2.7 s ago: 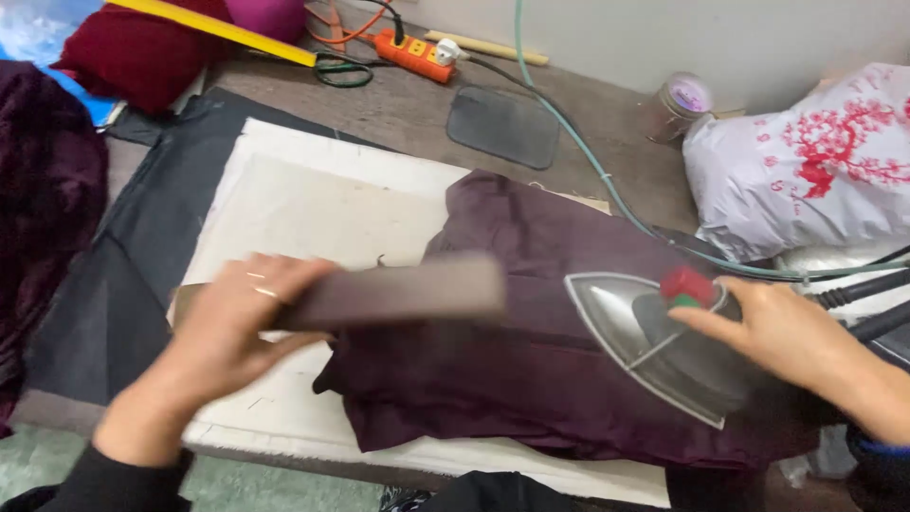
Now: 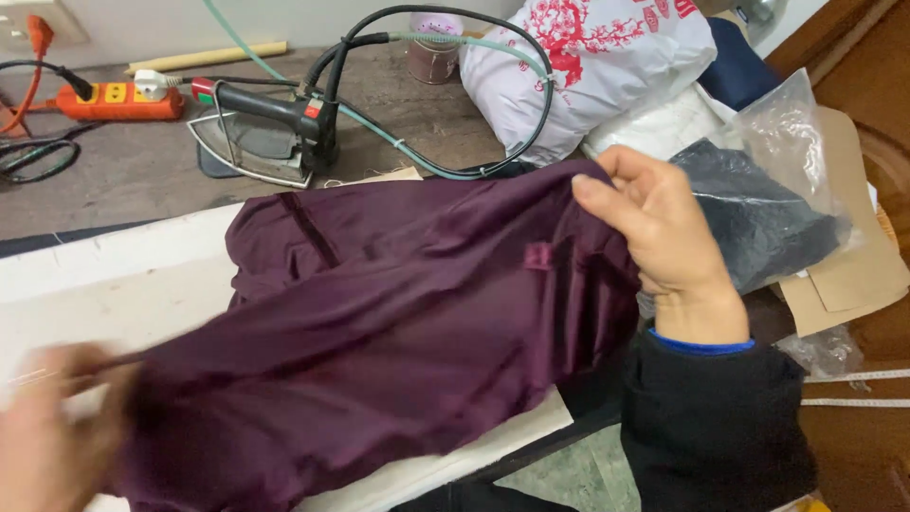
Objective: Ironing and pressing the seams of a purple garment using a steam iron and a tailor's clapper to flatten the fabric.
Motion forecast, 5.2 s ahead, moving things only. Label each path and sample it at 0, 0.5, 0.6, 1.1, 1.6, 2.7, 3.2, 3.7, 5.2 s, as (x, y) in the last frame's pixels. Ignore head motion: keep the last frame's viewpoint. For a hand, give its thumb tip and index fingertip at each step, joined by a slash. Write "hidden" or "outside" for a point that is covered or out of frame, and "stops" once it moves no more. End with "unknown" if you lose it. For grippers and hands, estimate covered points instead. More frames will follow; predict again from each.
purple garment: (391, 334) (382, 336) (385, 335) (404, 325) (406, 324) (398, 325) (398, 328) (402, 324) (367, 328)
right hand: (579, 184)/(593, 192) (591, 237)/(591, 225) (607, 260)/(610, 243) (641, 331)/(640, 338) (662, 299)/(642, 308) (679, 173)/(688, 208) (613, 257)/(609, 260) (575, 200)/(575, 190) (557, 194)/(564, 187)

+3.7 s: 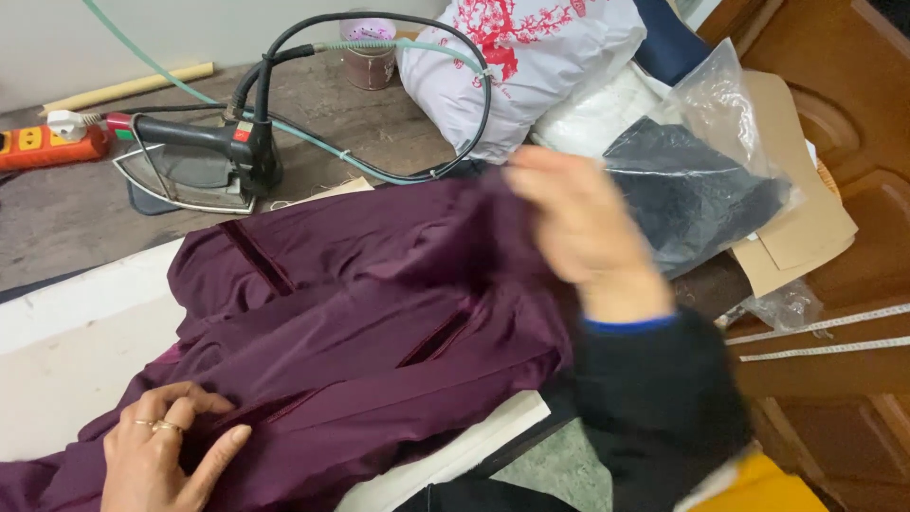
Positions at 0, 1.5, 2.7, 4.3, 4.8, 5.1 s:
purple garment: (355, 341) (325, 349) (339, 354) (309, 394) (317, 380) (293, 368)
left hand: (245, 437)/(228, 407) (62, 422)/(26, 414) outside outside (4, 464)/(0, 464) outside
right hand: (506, 196)/(507, 186) (497, 189)/(505, 181) (659, 203)/(651, 202) (588, 243)/(582, 266) (476, 228)/(480, 228) (514, 180)/(516, 173)

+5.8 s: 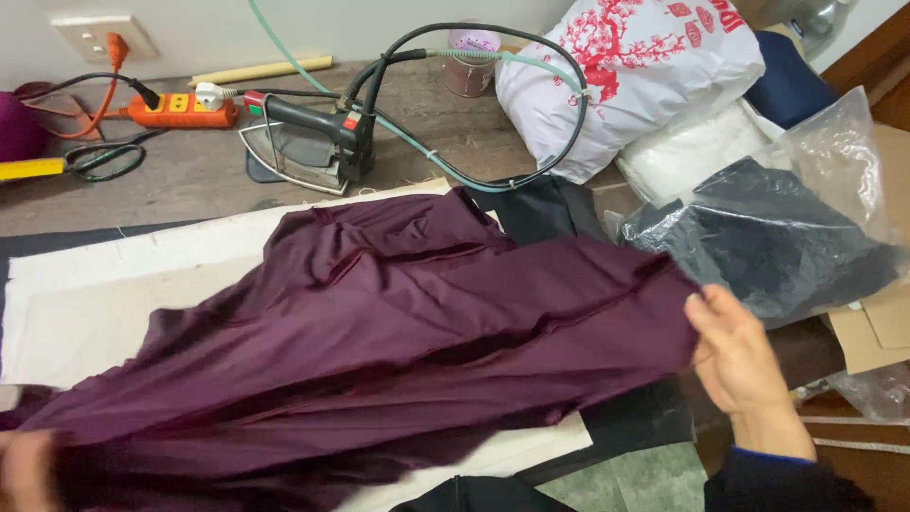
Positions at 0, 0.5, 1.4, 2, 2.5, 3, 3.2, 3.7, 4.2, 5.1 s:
steam iron: (306, 142) (306, 142) (306, 142) (306, 142) (306, 142) (297, 143) (291, 141) (509, 180) (684, 305) (395, 366)
left hand: (104, 372)/(87, 376) (141, 417)/(139, 406) (36, 461)/(62, 444) (367, 402)/(368, 356) (290, 399)/(285, 365) unknown
right hand: (691, 302)/(685, 303) (644, 273)/(635, 295) (686, 370)/(674, 379) (541, 326)/(539, 282) (628, 260)/(635, 237) (289, 124)/(306, 108) (254, 118)/(285, 126) (497, 142)/(542, 135) (690, 284)/(708, 296) (332, 388)/(402, 355)

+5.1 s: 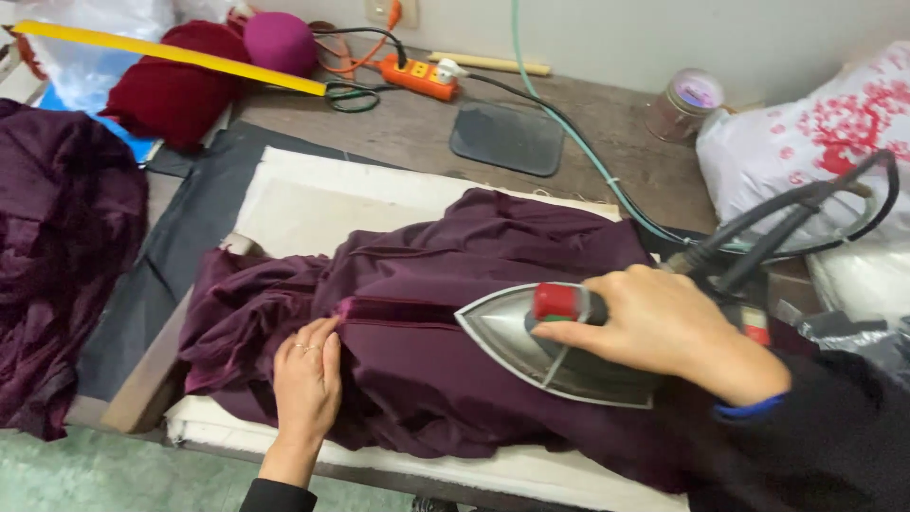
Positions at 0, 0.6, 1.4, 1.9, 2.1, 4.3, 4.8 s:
steam iron: (583, 341) (394, 325) (836, 416) outside outside (519, 139) (519, 139)
wooden tailor's clapper: (165, 348) (180, 321) (437, 324) (704, 327) (701, 320) (181, 252) (181, 252)
purple garment: (441, 334) (441, 334) (441, 334) (441, 334) (441, 334) (521, 331) (473, 337)
left hand: (332, 339)/(338, 316) (193, 357)/(169, 323) (420, 363)/(423, 297) (668, 364)/(681, 310) (658, 355)/(671, 299) (797, 467)/(785, 454) (387, 289)/(378, 287)
right hand: (536, 333)/(594, 334) (311, 321)/(382, 295) (822, 375)/(873, 408) outside outside unknown

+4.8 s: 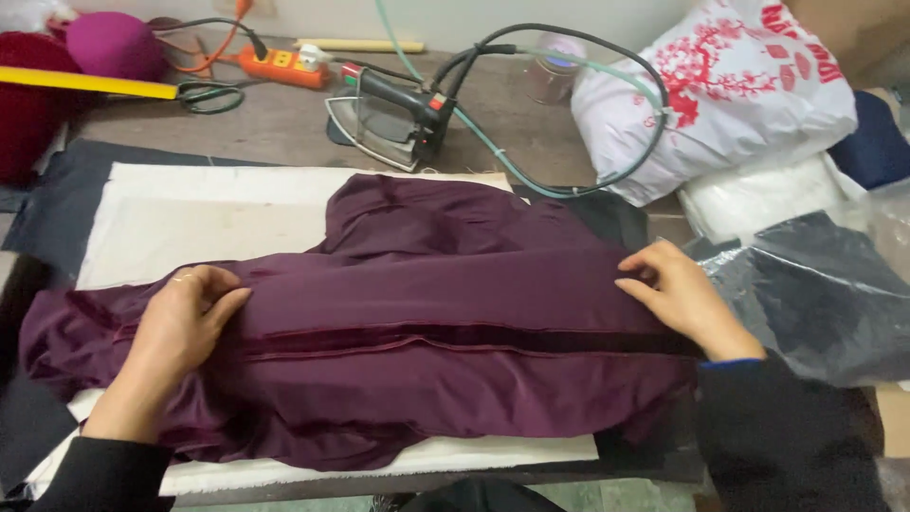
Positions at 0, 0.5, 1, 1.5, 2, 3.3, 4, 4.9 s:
steam iron: (388, 119) (388, 119) (388, 119) (388, 119) (388, 119) (376, 124) (614, 283) (497, 344)
purple garment: (398, 327) (415, 317) (408, 318) (403, 318) (394, 323) (373, 323) stops
left hand: (245, 294)/(238, 295) (249, 266)/(239, 268) (221, 313)/(212, 304) (213, 303)/(214, 312) (199, 298)/(201, 303) unknown
right hand: (624, 281)/(625, 271) (701, 265)/(715, 280) (721, 419)/(717, 426) (664, 288)/(668, 283) (655, 268)/(661, 263) (345, 92)/(369, 106) (631, 262)/(640, 260) (466, 352)/(515, 341)

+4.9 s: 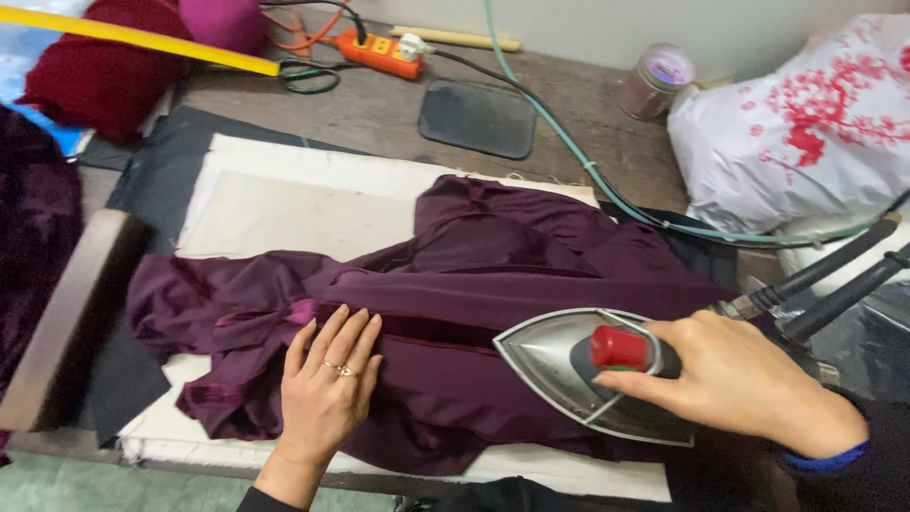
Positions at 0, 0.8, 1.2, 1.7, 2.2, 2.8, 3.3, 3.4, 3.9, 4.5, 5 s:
steam iron: (619, 377) (483, 360) (758, 421) (686, 203) (481, 127) stops
wooden tailor's clapper: (68, 320) (74, 313) (86, 298) (538, 365) (96, 281) (48, 346) (48, 346) (48, 346) (48, 346) hidden hidden
purple garment: (448, 327) (448, 327) (448, 327) (448, 327) (448, 327) (448, 327) (479, 322) (499, 321) (520, 318) (501, 322) (499, 331)
left hand: (376, 350)/(380, 318) (92, 344)/(52, 323) (115, 330)/(57, 319) (511, 383)/(518, 331) (129, 315)/(70, 302) (343, 333)/(333, 316) (537, 396)/(526, 410) (637, 410)/(629, 410) (714, 439)/(709, 432) (329, 309)/(326, 289) (381, 285)/(375, 281)
right hand: (600, 384)/(649, 379) (436, 362)/(515, 352) (765, 390)/(809, 415) (674, 159)/(714, 186) (461, 105)/(490, 83) (536, 233)/(519, 218) (677, 294)/(686, 291) (750, 281)/(763, 281) (800, 333)/(799, 322) (796, 445)/(792, 457) (702, 474)/(691, 477)

